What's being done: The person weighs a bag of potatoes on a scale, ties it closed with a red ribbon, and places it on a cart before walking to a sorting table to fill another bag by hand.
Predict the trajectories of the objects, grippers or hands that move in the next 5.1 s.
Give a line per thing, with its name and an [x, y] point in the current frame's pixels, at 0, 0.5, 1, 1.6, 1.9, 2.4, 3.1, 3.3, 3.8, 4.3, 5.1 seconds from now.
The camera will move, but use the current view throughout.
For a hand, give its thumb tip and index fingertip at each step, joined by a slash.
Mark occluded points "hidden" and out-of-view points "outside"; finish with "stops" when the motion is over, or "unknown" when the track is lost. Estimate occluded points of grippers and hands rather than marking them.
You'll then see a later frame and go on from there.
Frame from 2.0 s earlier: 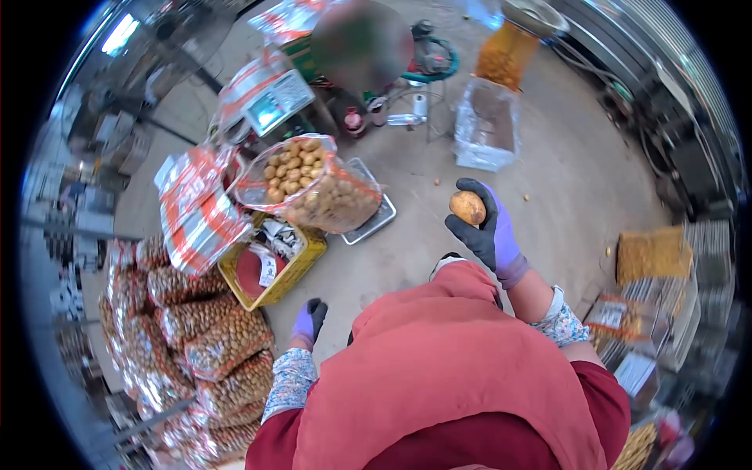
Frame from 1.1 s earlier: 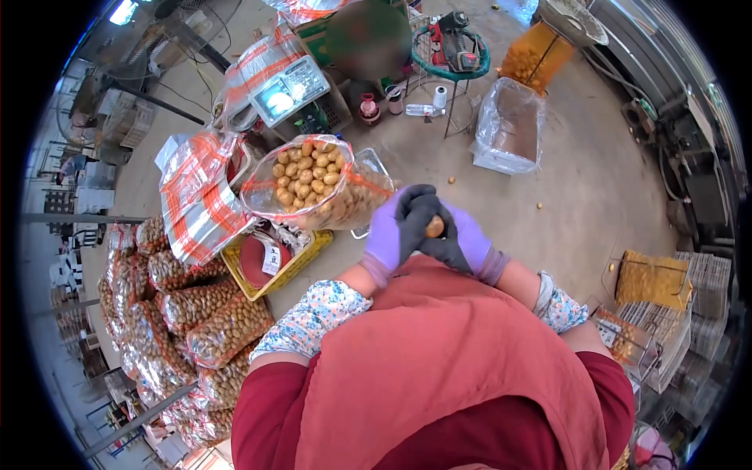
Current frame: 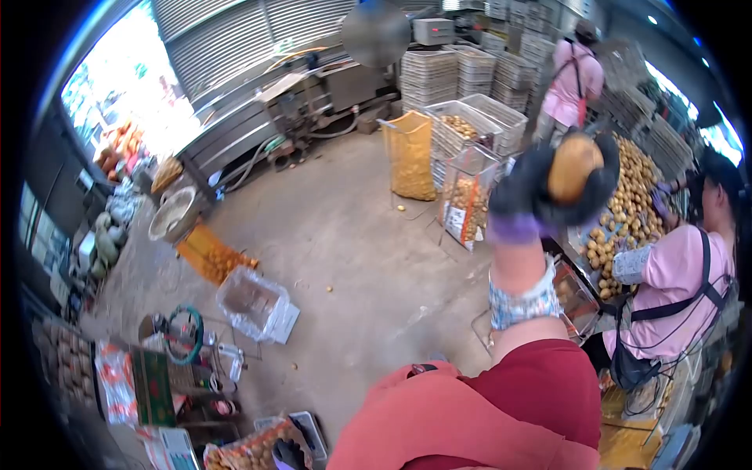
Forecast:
small brown potato: hidden hidden hidden [353, 295] [260, 425] hidden hidden hidden hidden hidden hidden
clear orange-striped bag of potatoes: [256, 450] [256, 450] [256, 450] [256, 450] [256, 450] [256, 450] outside outside outside outside outside
left hand: [289, 440]/[284, 441] [395, 353]/[390, 348] [383, 356]/[375, 354] [341, 434]/[334, 429] outside outside outside outside outside outside outside
right hand: [505, 135]/[554, 134] [523, 290]/[523, 285] [568, 267]/[569, 271] [362, 287]/[345, 286] [249, 422]/[254, 424] outside outside outside outside outside [236, 454]/[233, 449]

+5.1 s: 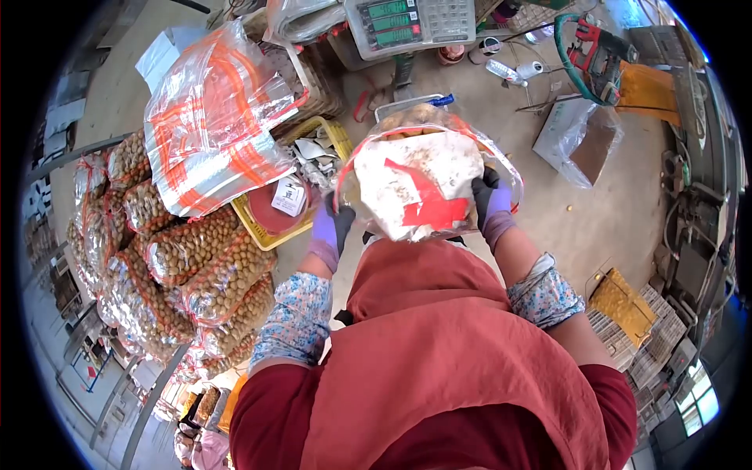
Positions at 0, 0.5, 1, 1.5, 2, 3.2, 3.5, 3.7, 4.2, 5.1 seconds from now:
clear orange-striped bag of potatoes: [425, 174] [424, 177] [430, 182] [422, 195] [405, 181] [401, 178] [419, 171] [412, 172] [415, 165] [421, 165]
red drawstring ribbon: [342, 188] [334, 216] [358, 225] [386, 221] [427, 240] [448, 209] [433, 175] [424, 177] [430, 233] [425, 189]
left hand: [355, 205]/[343, 193] [340, 235]/[342, 230] [343, 216]/[351, 215] [385, 271]/[393, 259] [413, 253]/[414, 237] [447, 224]/[453, 215] [412, 261]/[416, 263] [405, 267]/[411, 271] [417, 248]/[417, 246] [407, 180]/[409, 187]
right hand: [469, 177]/[472, 164] [460, 183]/[474, 169] [500, 170]/[500, 175] [530, 189]/[539, 191] [427, 252]/[397, 220] [458, 196]/[453, 180] [447, 95]/[447, 84] [442, 90]/[452, 76] [443, 250]/[421, 228] [458, 171]/[446, 166]

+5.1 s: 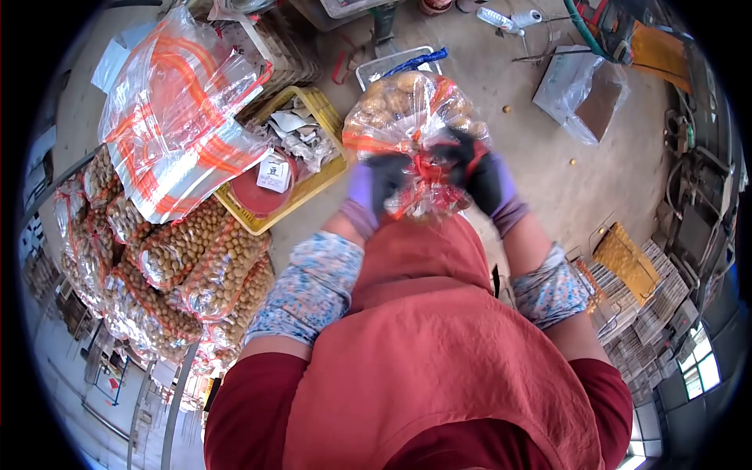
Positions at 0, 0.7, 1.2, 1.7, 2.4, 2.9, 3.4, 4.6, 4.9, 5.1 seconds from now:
clear orange-striped bag of potatoes: [416, 141] [423, 125] [429, 108] [435, 112] [409, 161] [338, 255] [313, 332] [250, 321] [250, 321] hidden
white paper sheet with red print: [421, 150] [415, 141] [413, 142] [426, 127] [414, 247] [333, 327] [301, 370] [235, 355] hidden hidden
left hand: [400, 160]/[403, 168] [409, 199]/[406, 180] [420, 199]/[416, 185] [416, 202]/[413, 185] [436, 302]/[429, 283] [356, 360]/[352, 350] [298, 402]/[299, 398] [263, 363]/[261, 357] [240, 362]/[238, 359] [231, 364]/[232, 362]
right hand: [463, 146]/[446, 138] [455, 188]/[450, 159] [450, 164]/[450, 154] [438, 192]/[435, 163] [450, 299]/[452, 287] [348, 361]/[338, 351] [289, 390]/[288, 386] [259, 404]/[259, 396] [326, 391]/[331, 386] [347, 369]/[348, 369]

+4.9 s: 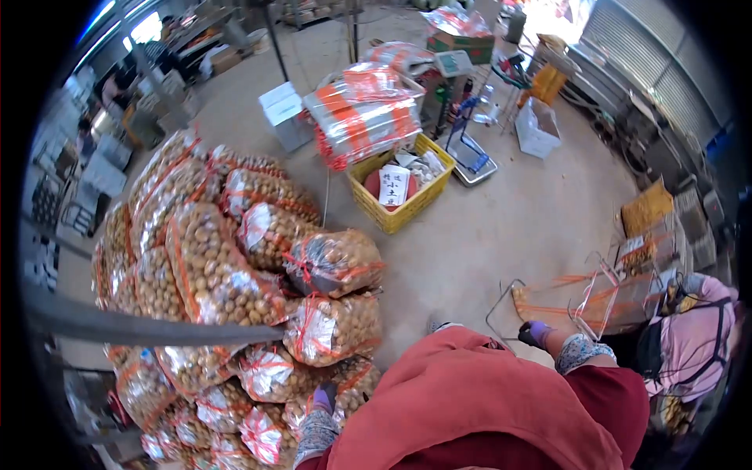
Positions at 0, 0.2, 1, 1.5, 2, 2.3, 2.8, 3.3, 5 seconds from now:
metal stand with clear striped bag: [570, 305] [570, 305] [570, 305] [577, 310] [595, 298] [611, 296] [611, 296] hidden hidden
left hand: [340, 391]/[336, 388] [351, 327]/[351, 329] [459, 161]/[457, 163] [572, 174]/[568, 173] [635, 205]/[633, 206] [655, 227]/[655, 232] [666, 221]/[664, 222] [692, 301]/[693, 306] [705, 315]/[703, 320]
right hand: [518, 336]/[520, 332] [519, 344]/[520, 348] [572, 339]/[564, 349] [562, 339]/[557, 345] [600, 319]/[598, 331] [643, 251]/[644, 259] [682, 279]/[682, 290] [682, 284]/[681, 292] [706, 318]/[703, 322]

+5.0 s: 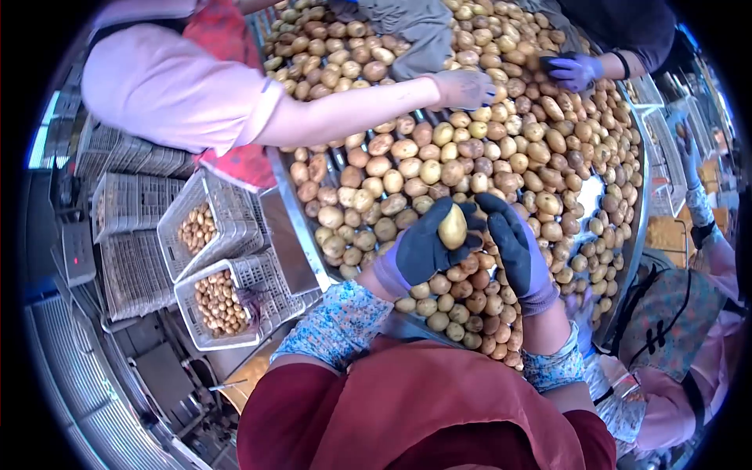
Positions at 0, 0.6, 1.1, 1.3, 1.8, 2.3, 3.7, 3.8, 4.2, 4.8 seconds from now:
oblong yellow potato: [452, 227] [315, 310] hidden hidden hidden hidden hidden hidden hidden hidden
left hand: [459, 225]/[477, 214] [307, 304]/[329, 294] [339, 258]/[326, 236] [404, 240]/[405, 211] [450, 209]/[452, 179] [486, 314]/[500, 296] [321, 259]/[315, 244] [352, 261]/[348, 246] [440, 299]/[445, 286] [453, 318]/[462, 301]
right hand: [491, 222]/[480, 202] [463, 350]/[449, 339] [512, 335]/[527, 314] [467, 283]/[481, 254] [591, 190]/[601, 175] [537, 254]/[544, 236] [523, 288]/[529, 277] [537, 250]/[543, 235] [549, 234]/[553, 230] [524, 265]/[519, 255]

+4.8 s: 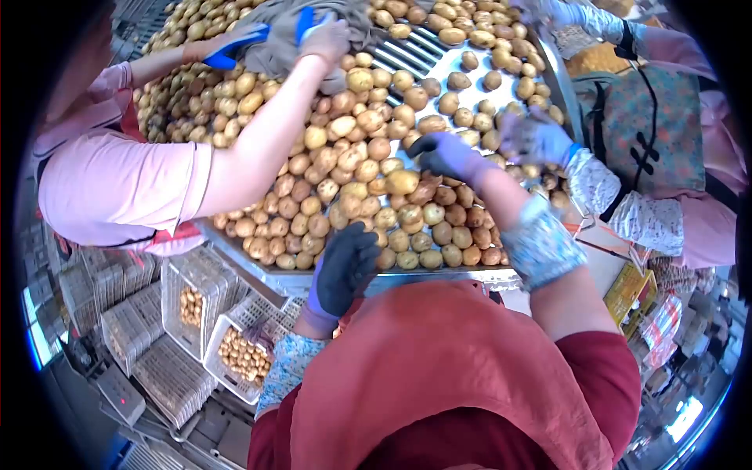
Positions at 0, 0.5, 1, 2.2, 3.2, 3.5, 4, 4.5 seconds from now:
handful of small potatoes: hidden [331, 303] [290, 357] [301, 322] [317, 240] [310, 230] [325, 241] [312, 231]
left hand: [355, 251]/[361, 230] [343, 301]/[336, 273] [281, 365]/[282, 356] [290, 302]/[298, 290] [331, 230]/[328, 208] [330, 225]/[329, 207] [335, 237]/[327, 202] [316, 231]/[314, 206]
right hand: [420, 158]/[412, 152] [409, 231]/[398, 218] [318, 358]/[288, 332] [388, 214]/[385, 185] [341, 134]/[335, 112] [365, 119]/[359, 111] [346, 150]/[343, 136] [358, 129]/[342, 126]

